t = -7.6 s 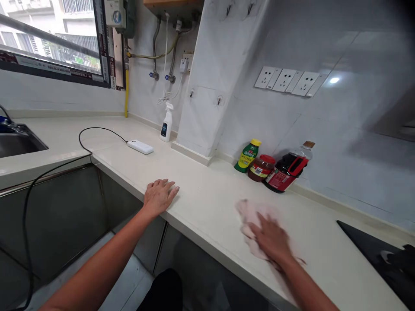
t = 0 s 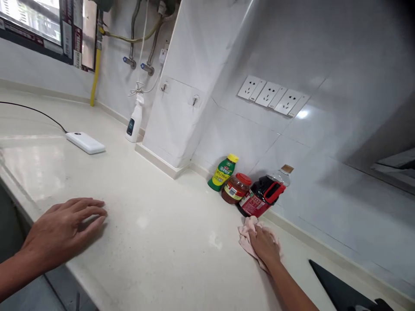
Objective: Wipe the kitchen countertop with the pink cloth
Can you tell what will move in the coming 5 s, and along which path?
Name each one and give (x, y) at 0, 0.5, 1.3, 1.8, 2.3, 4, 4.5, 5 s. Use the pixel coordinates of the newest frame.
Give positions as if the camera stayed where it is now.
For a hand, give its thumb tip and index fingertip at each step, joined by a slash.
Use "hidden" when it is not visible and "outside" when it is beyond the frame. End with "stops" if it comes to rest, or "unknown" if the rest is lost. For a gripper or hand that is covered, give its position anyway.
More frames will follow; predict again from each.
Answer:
pink cloth: (257, 240) (200, 196) (130, 215) (165, 222) (199, 230) (139, 279) outside outside
left hand: (102, 219)/(105, 215) (99, 218)/(106, 214) (98, 217)/(107, 204) (102, 218)/(105, 209) (107, 220)/(109, 208) (119, 216)/(125, 208) (120, 215)/(124, 207) (122, 221)/(126, 209)
right hand: (253, 230)/(252, 230) (196, 190)/(200, 186) (115, 217)/(123, 197) unknown

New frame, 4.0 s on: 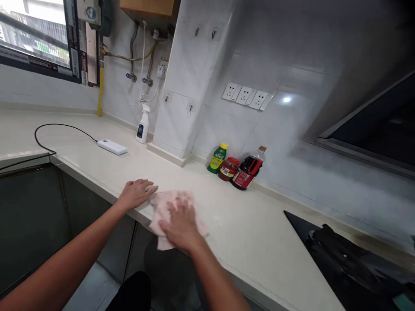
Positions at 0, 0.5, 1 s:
pink cloth: (175, 218) (222, 241) (298, 287)
right hand: (161, 223)/(169, 204) (223, 245)/(220, 233) (290, 293)/(294, 282)

